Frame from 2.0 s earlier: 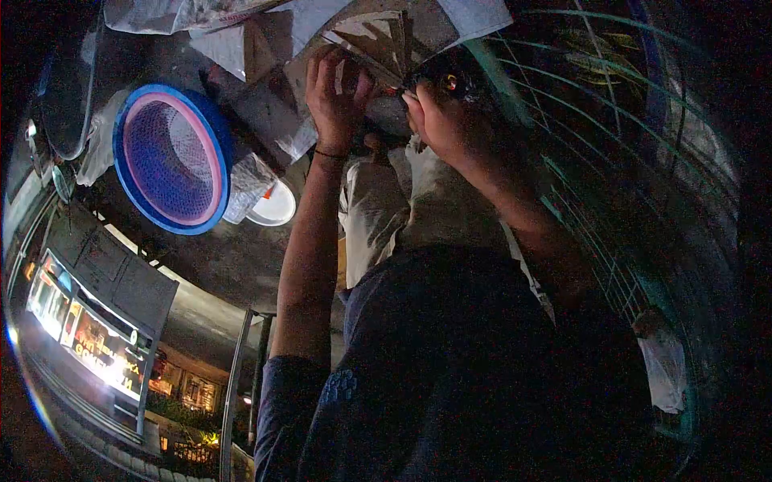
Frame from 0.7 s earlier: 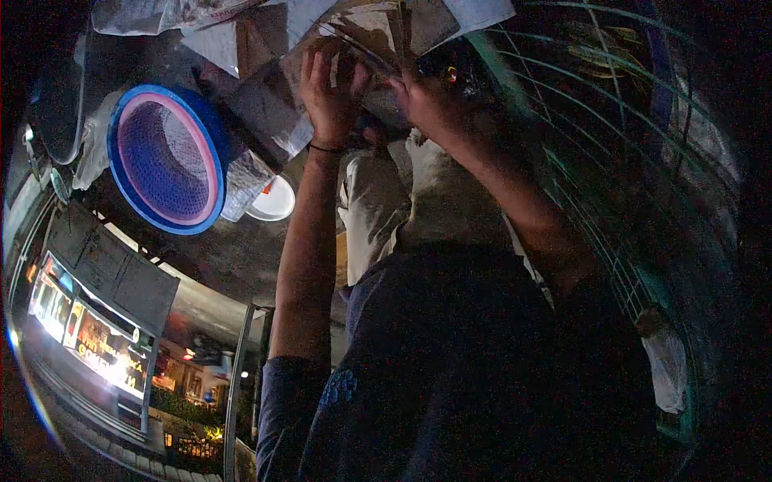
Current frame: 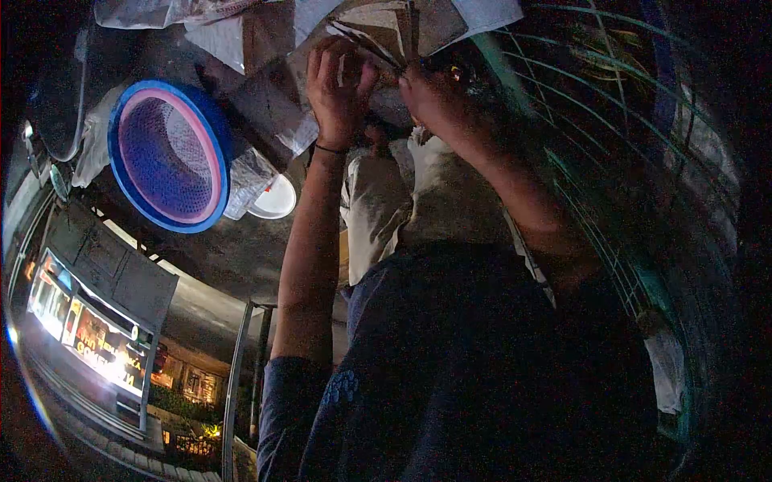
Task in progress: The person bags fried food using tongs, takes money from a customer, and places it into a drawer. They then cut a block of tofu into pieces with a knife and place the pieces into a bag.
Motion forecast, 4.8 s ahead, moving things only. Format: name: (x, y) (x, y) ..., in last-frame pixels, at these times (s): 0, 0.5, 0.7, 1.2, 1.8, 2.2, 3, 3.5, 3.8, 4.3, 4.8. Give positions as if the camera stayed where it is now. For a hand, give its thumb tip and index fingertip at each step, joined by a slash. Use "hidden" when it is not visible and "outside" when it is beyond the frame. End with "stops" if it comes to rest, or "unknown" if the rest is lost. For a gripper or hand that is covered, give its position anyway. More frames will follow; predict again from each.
kitchen knife: (370, 52) (389, 66) (399, 69) (410, 50) (390, 48) (387, 54) (371, 61) (367, 69) (357, 62) (360, 80) (358, 91)
triangular tofu block: (361, 51) (363, 52) (369, 50) (345, 75) (351, 79) stops
left hand: (369, 63)/(353, 49) (367, 63)/(350, 46) (365, 64)/(350, 42) (333, 97)/(320, 67) (371, 112)/(370, 74) (376, 111)/(383, 73) (370, 107)/(369, 73) (369, 109)/(362, 75) (368, 110)/(359, 79) (360, 114)/(344, 83) (356, 116)/(338, 84)
right hand: (400, 81)/(407, 73) (419, 103)/(430, 96) (426, 96)/(438, 87) (441, 90)/(429, 92) (416, 83)/(416, 76) (413, 93)/(412, 86) (394, 91)/(398, 87) (388, 108)/(395, 94) (377, 95)/(382, 91) (375, 110)/(382, 101) (372, 118)/(380, 109)

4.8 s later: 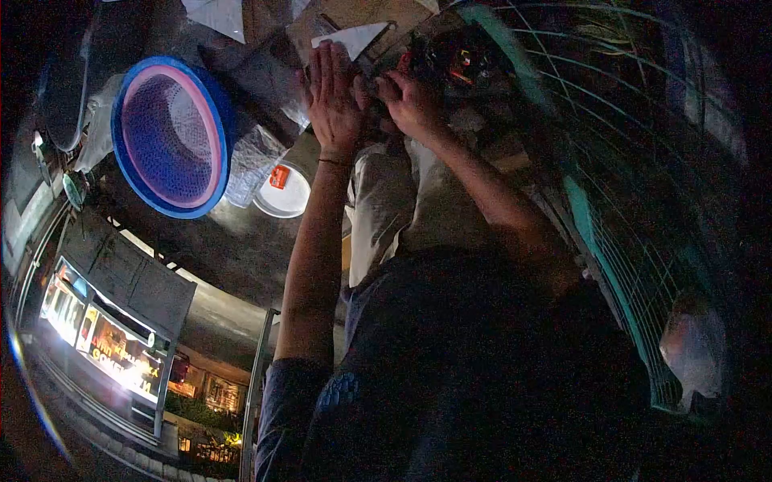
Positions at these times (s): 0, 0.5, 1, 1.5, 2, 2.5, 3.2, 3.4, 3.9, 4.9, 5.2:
kitchen knife: (359, 58) (345, 52) (342, 60) (353, 83) (390, 120) (489, 83) (524, 72) (525, 73) (540, 74) (495, 31) (498, 25)
triangular tofu block: (350, 42) (351, 44) (349, 43) (346, 43) (345, 45) (363, 33) (350, 47) (376, 10) (388, 7) (173, 86) (178, 92)
triangular tofu block: (223, 17) (223, 17) (223, 17) (223, 17) (223, 17) (223, 17) (223, 17) (223, 17) (223, 17) (223, 17) (236, 4)
left hand: (359, 78)/(338, 47) (353, 79)/(330, 49) (356, 93)/(330, 63) (355, 93)/(330, 63) (343, 82)/(320, 53) (356, 39)/(354, 8) (350, 60)/(346, 29) (359, 0)/outside outside (157, 74)/(137, 62) outside
right hand: (375, 81)/(384, 76) (362, 81)/(369, 69) (361, 88)/(366, 78) (373, 107)/(376, 100) (420, 137)/(422, 138) (508, 125)/(505, 130) (544, 112)/(534, 120) (540, 111)/(536, 112) (552, 109)/(548, 111) (520, 68)/(515, 79) (526, 70)/(517, 80)

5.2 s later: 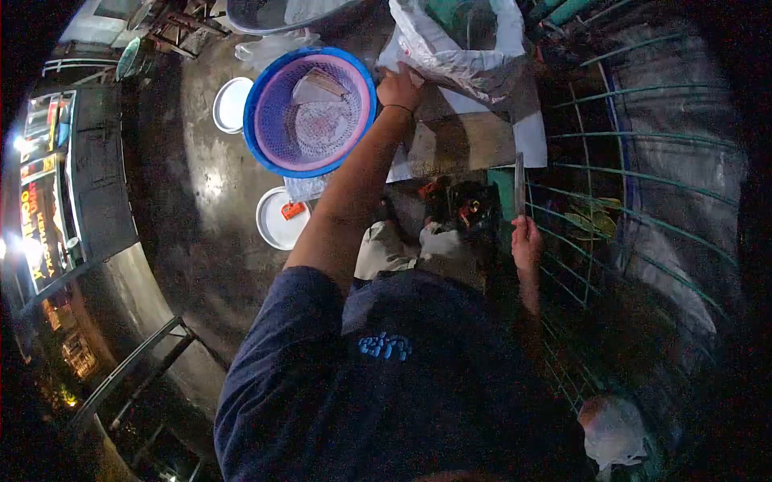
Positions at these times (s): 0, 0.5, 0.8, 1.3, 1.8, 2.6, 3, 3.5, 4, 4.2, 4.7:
kitchen knife: (520, 188) (514, 161) (526, 153) (573, 203) (551, 207) (523, 213) (506, 168) (467, 142) stops
triangular tofu block: (404, 80) (461, 144) (460, 170) (457, 228) (392, 235) (461, 156) (463, 143) (457, 145) stops
orange wrapper scrap: hidden hidden (480, 175) (539, 202) (487, 213) hidden hidden hidden hidden hidden hidden
left hand: (416, 83)/(401, 63) (463, 170)/(463, 125) (460, 200)/(460, 148) (439, 257)/(471, 211) (399, 249)/(403, 224) (451, 158)/(463, 143) (459, 149)/(468, 130) (457, 154)/(459, 133) stops
right hand: (522, 218)/(514, 223) (509, 186)/(502, 180) (488, 189)/(498, 188) (532, 206)/(531, 209) (494, 214)/(493, 217) (498, 236)/(504, 231) (499, 187)/(504, 185) (476, 167)/(484, 170) (471, 170)/(479, 168) (468, 165)/(476, 160) (470, 169)/(474, 170)

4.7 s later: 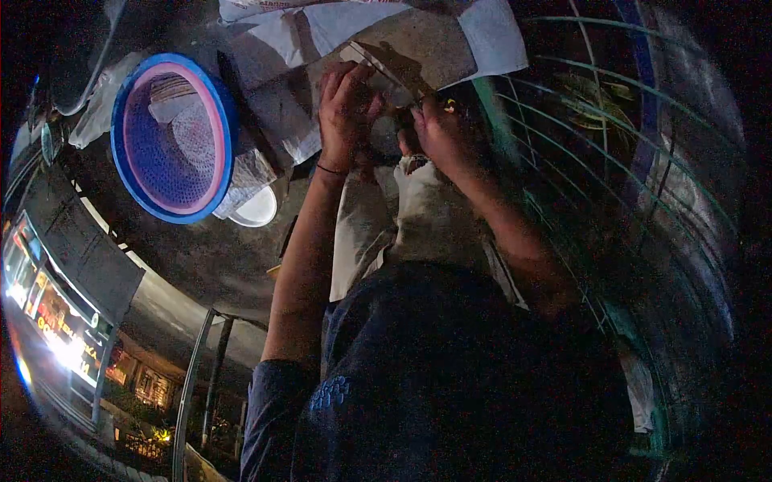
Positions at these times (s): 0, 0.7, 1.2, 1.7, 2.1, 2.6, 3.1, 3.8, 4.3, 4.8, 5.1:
kitchen knife: (388, 75) (387, 73) (391, 78) (384, 76) (381, 69) (389, 79) (403, 92) (390, 86) (377, 72) (391, 84) (383, 78)
right hand: (406, 111)/(415, 106) (408, 110)/(416, 106) (416, 121)/(429, 117) (404, 111)/(415, 105) (398, 101)/(404, 96) (408, 114)/(418, 104) (423, 125)/(434, 121) (410, 121)/(424, 115) (392, 101)/(402, 98) (414, 120)/(422, 111) (405, 112)/(414, 109)

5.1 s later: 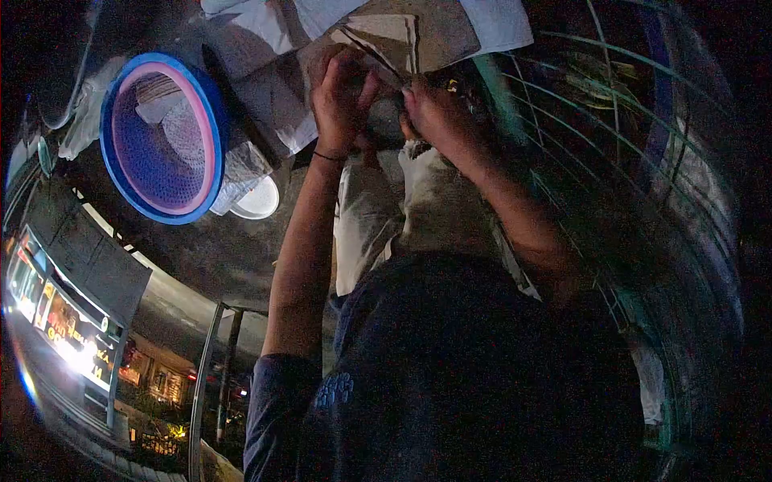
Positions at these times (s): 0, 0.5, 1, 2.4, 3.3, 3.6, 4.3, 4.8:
kitchen knife: (378, 58) (394, 73) (381, 67) (375, 59) (389, 74) (393, 77) (403, 61) (393, 59)
triangular tofu block: (368, 55) (367, 55) (364, 54) (363, 56) (365, 59) (369, 61) (359, 86) (366, 87)
left hand: (371, 76)/(357, 54) (371, 75)/(357, 54) (368, 74)/(354, 55) (374, 77)/(356, 57) (369, 72)/(353, 56) (363, 70)/(351, 51) (354, 113)/(355, 81) (381, 118)/(386, 83)
right hand: (403, 92)/(413, 89) (423, 107)/(435, 105) (410, 103)/(425, 101) (403, 99)/(413, 96) (417, 108)/(431, 103) (429, 101)/(440, 99) (431, 100)/(424, 101) (416, 95)/(412, 97)

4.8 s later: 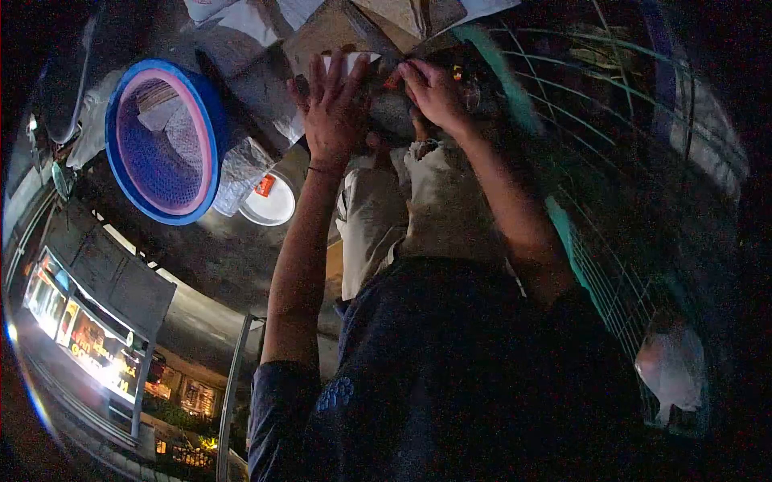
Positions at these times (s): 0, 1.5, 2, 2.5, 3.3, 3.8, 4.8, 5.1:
kitchen knife: (375, 39) (353, 60) (345, 57) (342, 65) (328, 67) (331, 78) (454, 113) (485, 98)
triangular tofu block: (349, 65) (348, 67) (345, 66) (344, 68) (339, 68) (337, 70) (347, 71) (374, 44)
left hand: (369, 94)/(366, 57) (358, 94)/(353, 59) (353, 98)/(338, 64) (352, 103)/(331, 69) (342, 112)/(324, 79) (345, 117)/(324, 86) (340, 88)/(315, 69) (355, 54)/(353, 33)
right hand: (402, 69)/(401, 73) (374, 90)/(383, 83) (363, 89)/(370, 84) (361, 93)/(370, 88) (349, 96)/(359, 97) (351, 106)/(362, 100) (475, 150)/(475, 155) (505, 140)/(501, 146)

